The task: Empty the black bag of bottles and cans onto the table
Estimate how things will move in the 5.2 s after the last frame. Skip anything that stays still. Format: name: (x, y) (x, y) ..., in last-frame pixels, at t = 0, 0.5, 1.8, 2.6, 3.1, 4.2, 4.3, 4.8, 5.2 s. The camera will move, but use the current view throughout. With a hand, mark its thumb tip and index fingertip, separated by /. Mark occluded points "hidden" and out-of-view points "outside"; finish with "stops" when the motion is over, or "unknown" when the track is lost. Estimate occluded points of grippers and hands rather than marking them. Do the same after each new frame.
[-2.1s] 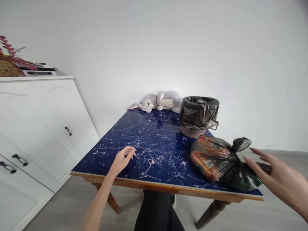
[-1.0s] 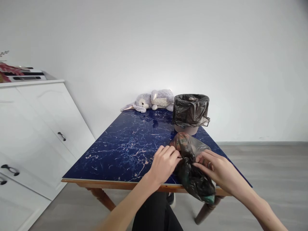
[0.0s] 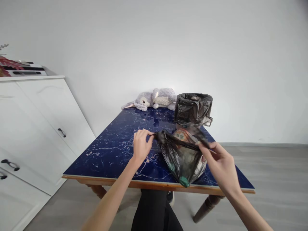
black plastic bag: (182, 155) (177, 155) (170, 165) (168, 157) (164, 151) (159, 152) (158, 153) (160, 153) (162, 153)
clear bottle with teal cap: hidden hidden hidden hidden (161, 156) (107, 127) stops
left hand: (152, 135)/(153, 137) (163, 160)/(166, 149) (146, 189)/(153, 184) (149, 160)/(157, 156) (156, 155)/(155, 147) (107, 116)/(102, 114) (108, 117)/(103, 114) (126, 139)/(128, 138) (148, 153)/(152, 149)
right hand: (200, 146)/(200, 150) (203, 156)/(191, 157) (204, 160)/(195, 168) (199, 170)/(198, 151) (177, 168)/(178, 149) (182, 166)/(182, 149) (182, 165)/(183, 148) (191, 158)/(195, 144) (191, 157)/(193, 145)

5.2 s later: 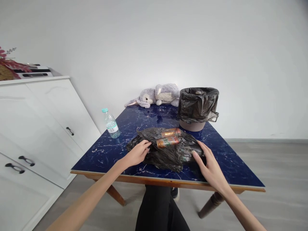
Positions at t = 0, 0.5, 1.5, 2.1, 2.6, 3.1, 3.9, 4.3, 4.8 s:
black plastic bag: (165, 150) (167, 153) (164, 154) (172, 153) (171, 152) (166, 152) (161, 155) (164, 156) (167, 156)
orange soda can: (168, 142) (167, 145) (108, 136) stops
orange soda can: (171, 133) (171, 133) (171, 133) (171, 133) (170, 132) (159, 132) (99, 145) stops
left hand: (151, 149)/(155, 145) (164, 153)/(162, 149) (111, 134)/(93, 126) (159, 142)/(164, 142) (176, 138)/(175, 134) (158, 140)/(154, 127) (106, 142)/(93, 132) (137, 154)/(141, 153) (161, 150)/(165, 148)

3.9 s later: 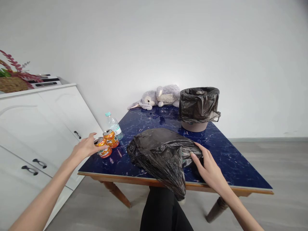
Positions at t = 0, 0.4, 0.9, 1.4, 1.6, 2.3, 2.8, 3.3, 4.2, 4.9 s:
black plastic bag: (163, 156) (165, 157) (168, 157) (168, 158) (169, 162) (179, 174) (175, 174) (173, 171) (165, 173) (169, 170)
clear bottle with teal cap: hidden hidden hidden (180, 154) (171, 156) (96, 153) (87, 155) stops
left hand: (109, 145)/(97, 136) (138, 156)/(143, 155) (162, 152)/(166, 149) (172, 163)/(168, 155) (167, 161)/(162, 157) (80, 140)/(71, 134) (83, 140)/(72, 136) (78, 148)/(51, 138) (161, 171)/(164, 160) (140, 183)/(157, 176)
right hand: (193, 154)/(195, 143) (195, 153)/(195, 142) (195, 153)/(195, 143) (201, 151)/(195, 145) (204, 150)/(198, 147) (215, 147)/(207, 144) (210, 159)/(209, 146) (188, 183)/(186, 172) (187, 170)/(181, 154) (217, 186)/(191, 175)

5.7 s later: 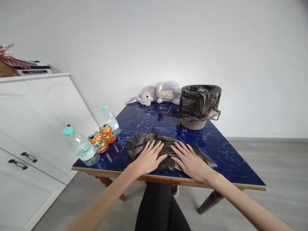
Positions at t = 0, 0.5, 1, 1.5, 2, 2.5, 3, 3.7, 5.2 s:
black plastic bag: (167, 152) (163, 154) (168, 156) (159, 155) (162, 155) (161, 159) (165, 153) (165, 151) (194, 143)
left hand: (166, 157)/(166, 144) (151, 155)/(156, 148) (170, 178)/(180, 172) (147, 168)/(155, 157) (158, 179)/(161, 162) (152, 156)/(154, 152) (158, 156)/(161, 149) (162, 157)/(162, 146) (146, 148)/(147, 142)
right hand: (174, 159)/(170, 146) (200, 180)/(186, 165) (182, 150)/(175, 138) (158, 139)/(153, 129) (158, 147)/(153, 140) (173, 162)/(174, 168) (165, 149)/(169, 153) (171, 142)/(168, 137) (184, 150)/(180, 141)

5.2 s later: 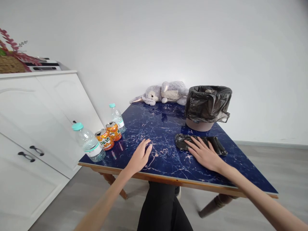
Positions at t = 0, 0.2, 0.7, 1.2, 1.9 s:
black plastic bag: (201, 144) (217, 145) stops
left hand: (151, 146)/(152, 140) (153, 148)/(153, 143) (155, 153)/(155, 145) stops
right hand: (190, 150)/(185, 141) (206, 151)/(201, 141) (202, 162)/(194, 149) (197, 168)/(189, 163) (197, 169)/(189, 163)

